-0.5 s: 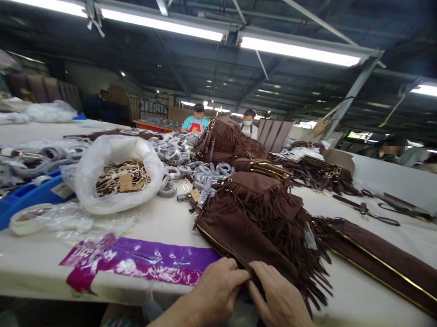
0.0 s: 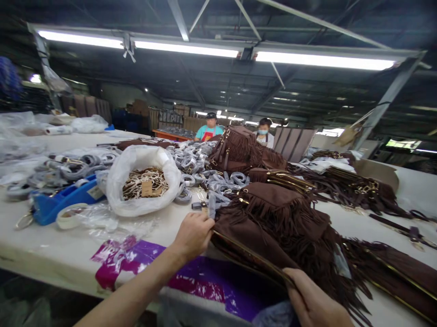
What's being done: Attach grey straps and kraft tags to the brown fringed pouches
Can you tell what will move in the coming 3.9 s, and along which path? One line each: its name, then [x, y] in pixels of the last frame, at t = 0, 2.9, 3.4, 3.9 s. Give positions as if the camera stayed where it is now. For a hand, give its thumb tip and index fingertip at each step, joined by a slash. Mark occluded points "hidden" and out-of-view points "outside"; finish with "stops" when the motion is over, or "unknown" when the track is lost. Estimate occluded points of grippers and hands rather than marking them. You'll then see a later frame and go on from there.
brown fringed pouch: [249, 243] [190, 228] stops
left hand: [211, 230]/[213, 232] [152, 188]/[147, 182] [140, 191]/[147, 183] [144, 230]/[155, 221]

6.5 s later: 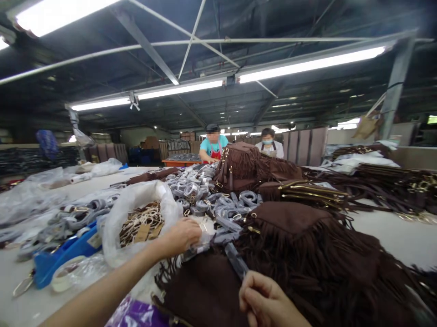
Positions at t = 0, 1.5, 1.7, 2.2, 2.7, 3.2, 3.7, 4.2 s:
brown fringed pouch: [203, 289] [215, 286] [218, 284] [216, 286] [218, 282] [223, 280] [223, 280] [221, 283]
left hand: [195, 236]/[194, 242] [249, 325]/outside [254, 320]/[259, 319] [252, 326]/outside [248, 312]/[256, 322] [248, 302]/[256, 304] [248, 302]/[261, 306] [251, 303]/[263, 309]
right hand: [241, 289]/[247, 303] outside [267, 326]/outside [267, 322]/outside [261, 314]/outside [267, 309]/outside [269, 313]/outside [270, 314]/[267, 321]

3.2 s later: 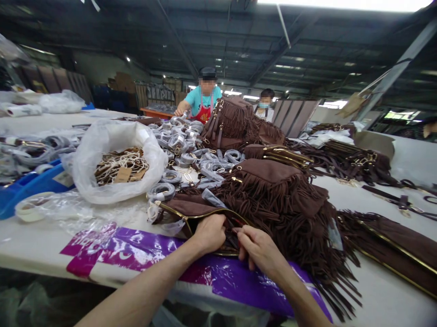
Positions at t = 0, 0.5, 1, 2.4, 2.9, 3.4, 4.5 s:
brown fringed pouch: [203, 214] [203, 215] [201, 216] hidden [200, 220] [192, 222] [189, 221]
coiled grey strap: [162, 193] [162, 193] [162, 193] [158, 192] [206, 199] [203, 205] [210, 213]
left hand: [221, 227]/[227, 229] [221, 227]/[230, 229] [224, 228]/[232, 231] [143, 207]/[152, 212] [212, 196]/[208, 203] [222, 216]/[217, 220] [219, 225]/[218, 230]

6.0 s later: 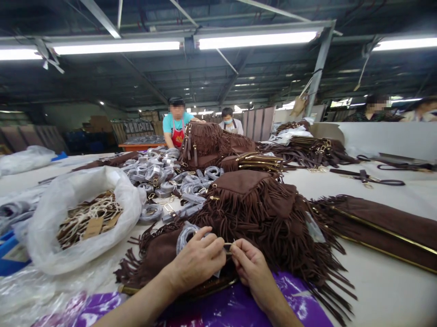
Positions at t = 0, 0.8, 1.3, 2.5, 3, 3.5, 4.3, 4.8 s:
left hand: [223, 258]/[220, 261] [227, 258]/[221, 260] [223, 257]/[221, 262] [212, 255]/[212, 263] [212, 254]/[217, 256] [227, 252]/[223, 258] [217, 245]/[218, 253] [212, 232]/[215, 241]
right hand: [230, 243]/[234, 256] [230, 243]/[236, 256] [229, 246]/[234, 259] [229, 250]/[230, 261] [231, 244]/[233, 256] [236, 238]/[238, 251] [235, 238]/[239, 253] [231, 237]/[233, 245]

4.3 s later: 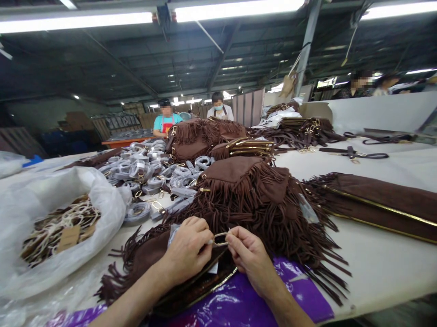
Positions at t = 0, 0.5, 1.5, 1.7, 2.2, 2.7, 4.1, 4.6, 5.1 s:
left hand: [209, 241]/[210, 249] [203, 228]/[207, 238] [201, 233]/[209, 228] [201, 234]/[210, 232] [202, 241]/[210, 243] [203, 240]/[201, 245] [214, 248]/[221, 249] [204, 245]/[202, 255] [205, 242]/[211, 248]
right hand: [226, 234]/[232, 247] [223, 232]/[226, 239] [206, 240]/[215, 240] [206, 243]/[217, 243] [210, 245]/[211, 233] [211, 245]/[215, 252] [216, 242]/[223, 251] [215, 238]/[220, 244] [209, 242]/[218, 226]

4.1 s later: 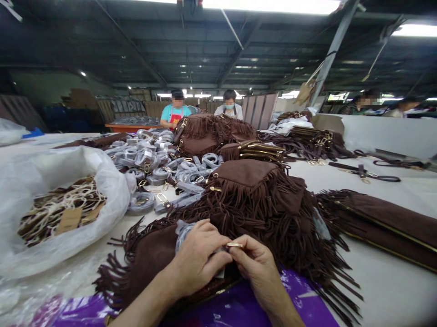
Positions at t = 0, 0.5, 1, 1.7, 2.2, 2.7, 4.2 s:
coiled grey strap: [188, 237] [185, 235] [186, 232] [184, 236] [189, 246] stops
left hand: [227, 252]/[233, 254] [213, 246]/[210, 256] [215, 244]/[220, 251] [218, 236]/[221, 244] [224, 247]/[228, 260] [231, 259]/[236, 272] [231, 261]/[237, 273]
right hand: [231, 247]/[234, 256] [230, 243]/[232, 248] [221, 245]/[229, 229] [221, 241]/[227, 230] [244, 275]/[241, 263] [247, 265]/[241, 261] [241, 262]/[235, 268]

